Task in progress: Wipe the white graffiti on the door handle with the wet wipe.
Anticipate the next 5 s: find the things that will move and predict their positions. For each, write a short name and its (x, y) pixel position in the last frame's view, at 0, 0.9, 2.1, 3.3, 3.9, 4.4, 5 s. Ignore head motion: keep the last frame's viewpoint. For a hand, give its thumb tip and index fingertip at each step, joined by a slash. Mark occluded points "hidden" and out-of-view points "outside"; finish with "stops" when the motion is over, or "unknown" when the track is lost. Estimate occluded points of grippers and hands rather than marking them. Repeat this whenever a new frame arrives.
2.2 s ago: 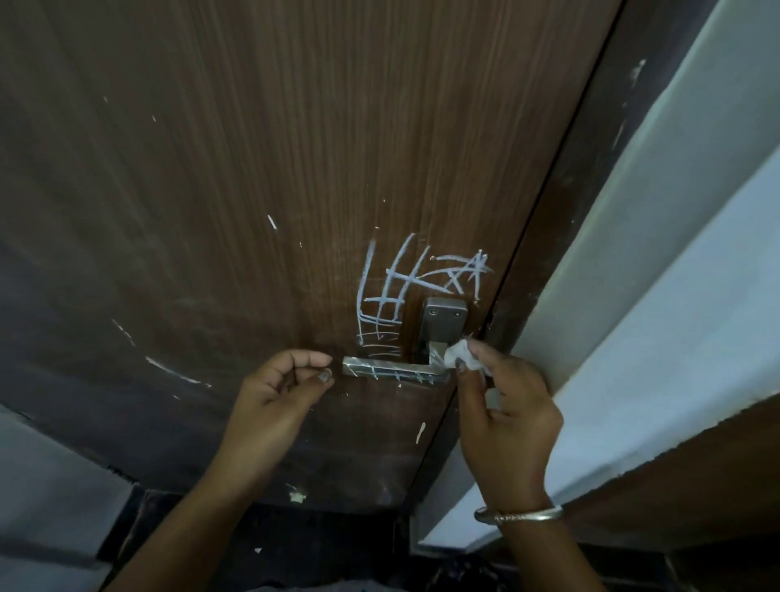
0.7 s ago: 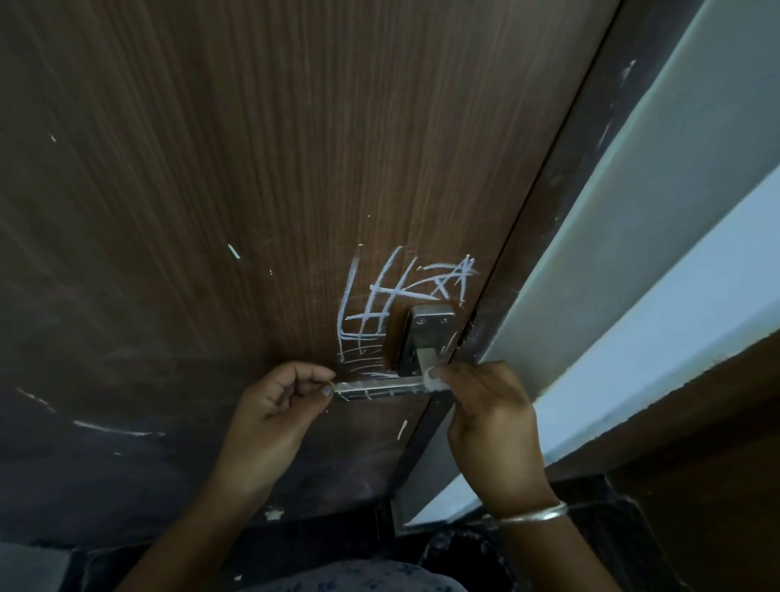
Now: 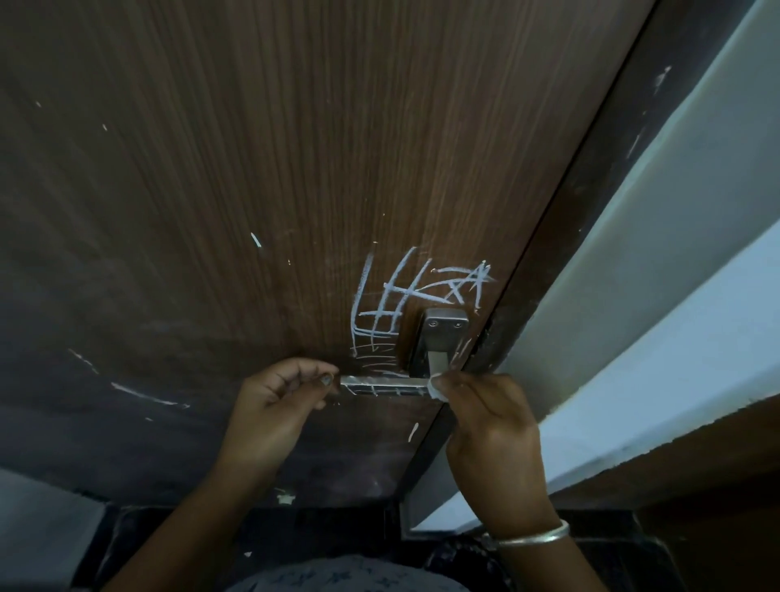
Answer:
white wet wipe: (436, 387) (368, 386) (314, 384) (336, 414) (359, 409) (392, 411) (440, 413)
left hand: (325, 375)/(340, 370) (307, 376)/(320, 369) (305, 388)/(321, 368) (334, 405)/(333, 398) (319, 399)/(326, 370) (318, 397)/(345, 371) (313, 398)/(347, 372)
right hand: (457, 397)/(438, 382) (386, 404)/(373, 387) (299, 418)/(305, 409) (338, 439)/(335, 439) (368, 404)/(367, 396) (396, 410)/(385, 392) (438, 406)/(429, 385)

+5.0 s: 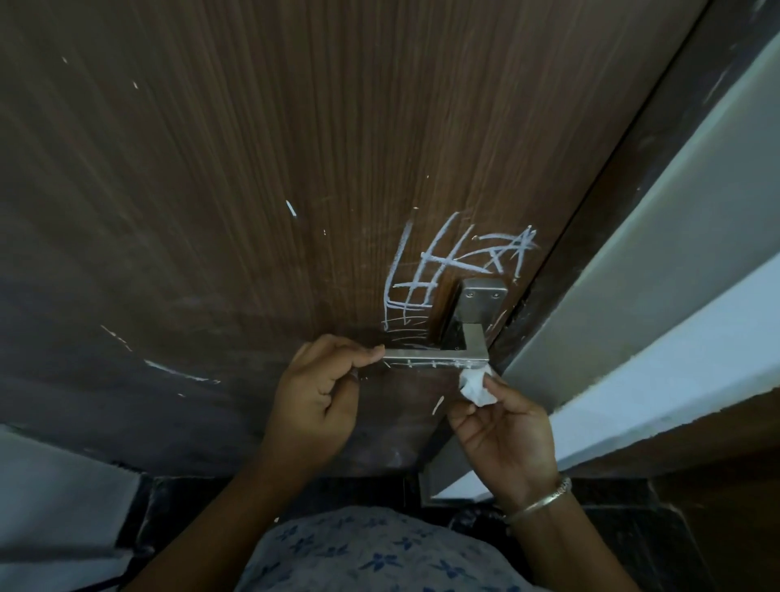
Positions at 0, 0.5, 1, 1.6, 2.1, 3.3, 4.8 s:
white wet wipe: (477, 385) (462, 403) (389, 378) (381, 375) (390, 374) (424, 380) (470, 376)
left hand: (349, 371)/(383, 345) (353, 376)/(383, 345) (350, 378)/(380, 343) (356, 373)/(382, 343) (359, 379)/(385, 348) (370, 388)/(384, 346) (373, 394)/(384, 348)
right hand: (474, 378)/(464, 357) (460, 398)/(467, 390) (391, 381)/(394, 374) (385, 374)/(386, 364) (398, 370)/(397, 361) (433, 380)/(431, 369) (469, 375)/(472, 368)

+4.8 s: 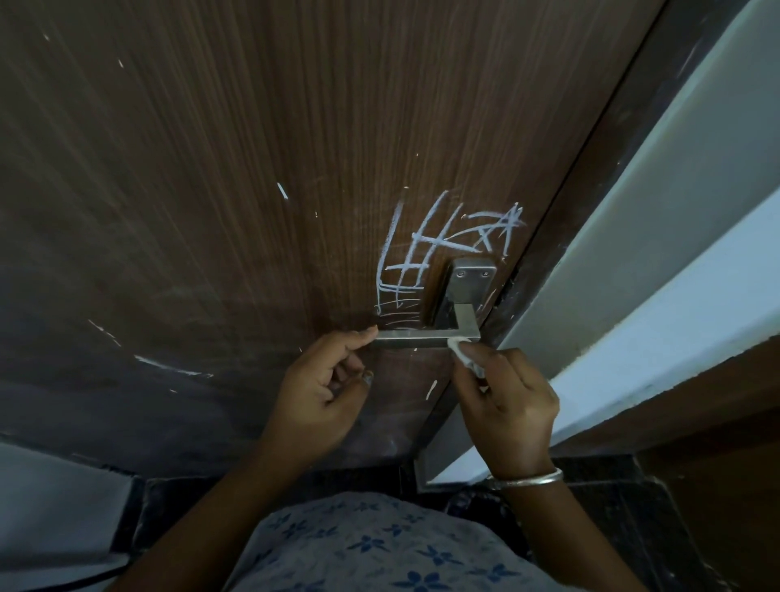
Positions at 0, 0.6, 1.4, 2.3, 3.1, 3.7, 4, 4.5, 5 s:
white wet wipe: (463, 354) (465, 365) (478, 362) (443, 328) (433, 326) (426, 325) (423, 325) (419, 324) (375, 320)
left hand: (369, 375)/(378, 329) (370, 377)/(379, 331) (369, 376)/(379, 331) (364, 379)/(378, 330) (368, 382)/(377, 327) (373, 386)/(376, 328) (373, 355)/(380, 331) (371, 340)/(373, 344) (362, 342)/(361, 350)
right hand: (462, 352)/(464, 346) (466, 359)/(469, 361) (476, 353)/(476, 351) (461, 337)/(444, 321) (452, 322)/(450, 337) (417, 329)/(413, 316) (403, 342)/(410, 323) (408, 338)/(417, 304) (365, 330)/(379, 321)

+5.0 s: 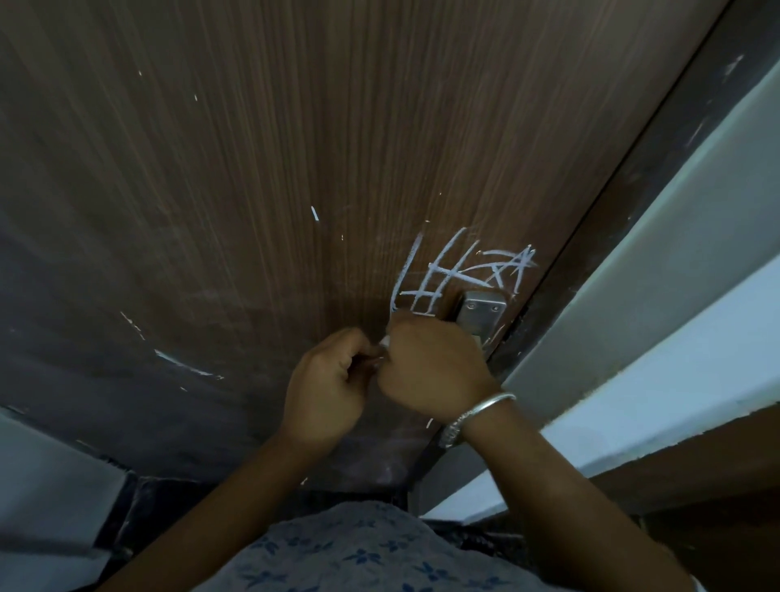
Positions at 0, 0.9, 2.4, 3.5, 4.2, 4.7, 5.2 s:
white wet wipe: (385, 342) (423, 348) (378, 343) (456, 324) (417, 257) (388, 230) (396, 232)
left hand: (370, 361)/(368, 369) (371, 362)/(367, 359) (376, 364)/(350, 356) (389, 367)/(378, 359) (389, 312)/(384, 298) (380, 315)/(372, 244) (365, 319)/(366, 239)
right hand: (374, 350)/(389, 343) (423, 343)/(425, 356) (379, 337)/(369, 340) (473, 332)/(451, 309) (431, 269)/(428, 261) (394, 250)/(393, 234) (402, 254)/(402, 236)

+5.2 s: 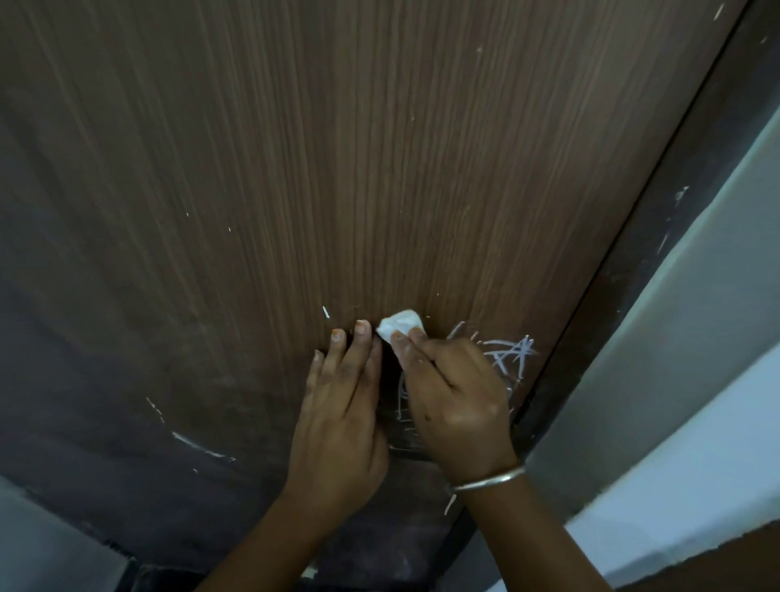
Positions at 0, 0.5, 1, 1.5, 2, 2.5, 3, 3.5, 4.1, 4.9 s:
white wet wipe: (400, 326) (458, 331) (513, 326) (549, 327) (568, 332) (548, 347) (472, 346) (402, 343) (385, 332) (411, 356)
left hand: (373, 407)/(372, 332) (391, 393)/(387, 322) (402, 392)/(399, 324) (408, 397)/(401, 326) (416, 407)/(402, 327) (426, 425)/(402, 343) (411, 431)/(385, 351) (388, 434)/(359, 350) (365, 431)/(339, 347) (372, 426)/(350, 350)
right hand: (406, 346)/(405, 330) (463, 346)/(467, 334) (521, 343)/(524, 334) (559, 343)/(557, 332) (579, 343)/(568, 347) (542, 359)/(546, 358) (468, 361)/(469, 357) (397, 364)/(402, 353) (392, 345)/(392, 341) (416, 364)/(417, 372)

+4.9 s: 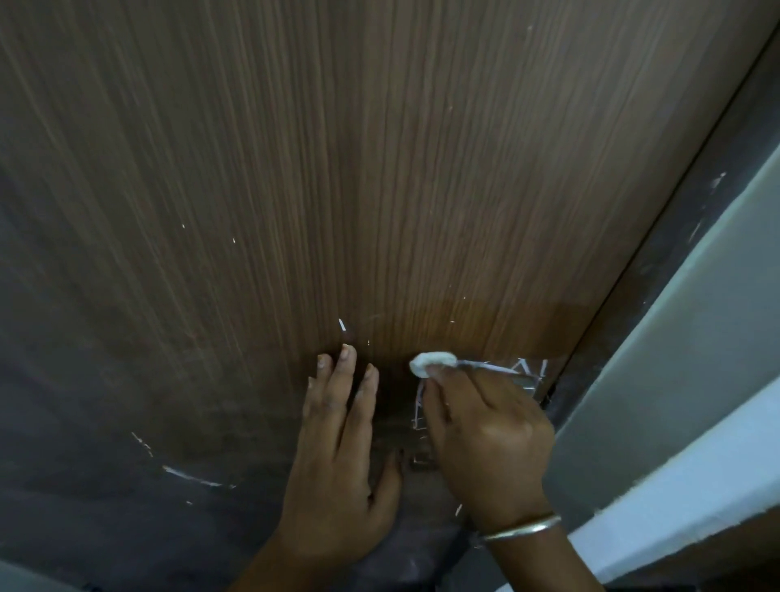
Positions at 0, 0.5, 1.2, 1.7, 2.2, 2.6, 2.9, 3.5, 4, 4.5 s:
white wet wipe: (433, 364) (493, 360) (525, 362) (523, 368) (463, 375) (466, 372) (469, 374) (444, 378) (463, 385) (450, 385)
left hand: (398, 442)/(369, 363) (415, 448)/(389, 367) (449, 464)/(427, 379) (450, 471)/(426, 382) (430, 469)/(399, 383) (417, 467)/(385, 382) (416, 460)/(383, 378) (402, 464)/(367, 382) stops
right hand: (440, 372)/(440, 380) (497, 368)/(495, 372) (526, 369)/(525, 364) (534, 379)/(528, 371) (464, 390)/(467, 380) (466, 381)/(469, 379) (472, 383)/(472, 382) (444, 386)/(446, 390) (465, 388)/(464, 398) (448, 393)/(446, 394)

